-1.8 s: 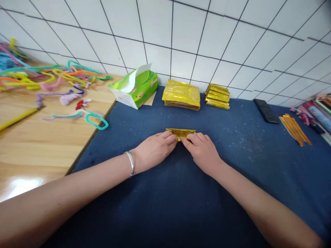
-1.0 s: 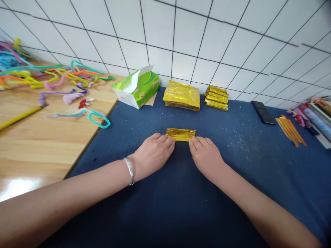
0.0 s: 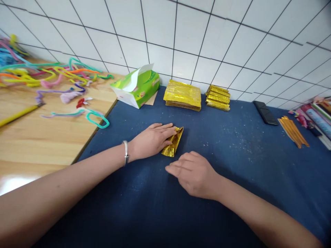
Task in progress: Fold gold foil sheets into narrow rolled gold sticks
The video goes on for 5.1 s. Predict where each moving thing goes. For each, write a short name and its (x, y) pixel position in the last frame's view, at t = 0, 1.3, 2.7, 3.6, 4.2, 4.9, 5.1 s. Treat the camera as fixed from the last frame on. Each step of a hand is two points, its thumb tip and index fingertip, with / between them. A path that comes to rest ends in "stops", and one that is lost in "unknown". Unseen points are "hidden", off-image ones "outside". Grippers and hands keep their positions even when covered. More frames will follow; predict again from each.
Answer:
left hand: (172, 141)/(179, 133) (161, 142)/(167, 142) (167, 140)/(166, 142) (165, 142)/(162, 146) (164, 142)/(163, 142) (165, 143)/(168, 142) (165, 143)/(170, 140)
right hand: (179, 173)/(167, 169) (192, 145)/(187, 134) (192, 137)/(191, 141) (191, 138)/(190, 142) (191, 138)/(190, 141) (189, 136)/(191, 140) (188, 136)/(191, 140)

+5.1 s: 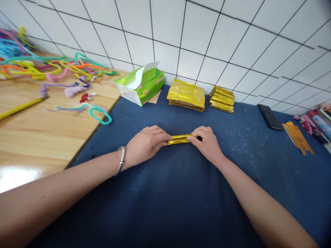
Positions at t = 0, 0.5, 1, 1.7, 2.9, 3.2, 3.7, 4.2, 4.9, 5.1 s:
folded gold foil sheet: (179, 139) (180, 138) (181, 139) (178, 137) (177, 137) (176, 136) (176, 136) (181, 139) (207, 129) (205, 127)
left hand: (167, 143)/(172, 140) (163, 143)/(177, 141) (163, 146)/(176, 143) (163, 143)/(171, 139) (161, 137)/(167, 137) (164, 131)/(166, 133) (165, 136)/(165, 134) (174, 140)/(176, 136) (204, 131)/(200, 130) (199, 126)/(197, 126)
right hand: (190, 137)/(193, 141) (191, 138)/(192, 140) (190, 138)/(197, 141) (190, 144)/(187, 141) (192, 142)/(187, 139) (191, 136)/(188, 138) (189, 138)/(187, 135) (192, 143)/(189, 141) (213, 132)/(209, 131) (215, 131)/(212, 130)

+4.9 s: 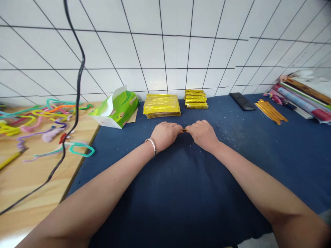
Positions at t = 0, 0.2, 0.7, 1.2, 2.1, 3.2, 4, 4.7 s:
left hand: (181, 132)/(179, 132) (176, 130)/(176, 129) (178, 132)/(178, 133) (172, 130)/(178, 127) (179, 133)/(179, 134) (176, 131)/(175, 129) (173, 133)/(179, 133) (173, 127)/(169, 127)

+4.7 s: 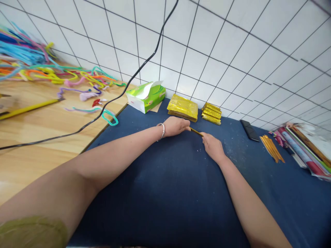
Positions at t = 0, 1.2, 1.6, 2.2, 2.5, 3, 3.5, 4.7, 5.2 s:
folded gold foil sheet: (195, 132) (198, 138) (196, 135) (196, 135) (198, 137) (198, 137) (198, 138) (208, 135) (201, 132)
left hand: (191, 129)/(186, 128) (194, 138)/(192, 138) (187, 134)/(193, 134) (189, 133)/(192, 132) (194, 137)/(196, 138) (195, 138)/(193, 137) (193, 138)/(192, 139) (204, 140)/(201, 145) (192, 129)/(194, 130)
right hand: (204, 139)/(200, 134) (201, 141)/(200, 142) (204, 141)/(199, 137) (204, 140)/(202, 138) (200, 140)/(200, 142) (203, 140)/(202, 140) (201, 141)/(201, 143) (219, 132)/(212, 133) (211, 137)/(207, 135)

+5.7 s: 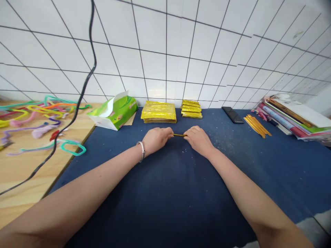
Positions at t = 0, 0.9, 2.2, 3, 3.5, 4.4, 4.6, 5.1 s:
left hand: (172, 136)/(172, 136) (170, 134)/(170, 136) (170, 135)/(172, 135) (164, 137)/(173, 134) (169, 137)/(176, 134) (166, 136)/(172, 135) stops

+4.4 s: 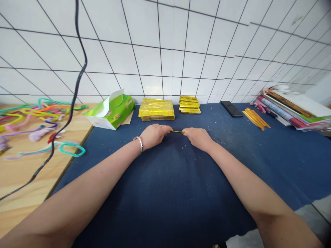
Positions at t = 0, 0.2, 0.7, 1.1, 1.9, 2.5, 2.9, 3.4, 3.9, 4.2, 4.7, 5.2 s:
left hand: (165, 132)/(171, 131) (165, 133)/(171, 132) (166, 132)/(171, 131) (165, 132)/(171, 131) (172, 135)/(174, 130) (175, 138)/(173, 140) (174, 135)/(172, 135) (175, 138)/(174, 140) (174, 135)/(172, 135) (169, 133)/(173, 132) (168, 132)/(170, 130) (168, 130)/(163, 129)
right hand: (186, 134)/(184, 133) (185, 134)/(185, 134) (185, 135)/(185, 135) (185, 136)/(186, 135) (184, 137)/(185, 136) (181, 140)/(182, 140) (185, 136)/(185, 136) (180, 138)/(182, 141) (181, 136)/(183, 137) (185, 135)/(184, 134) (185, 134)/(187, 134) (188, 132)/(189, 133)

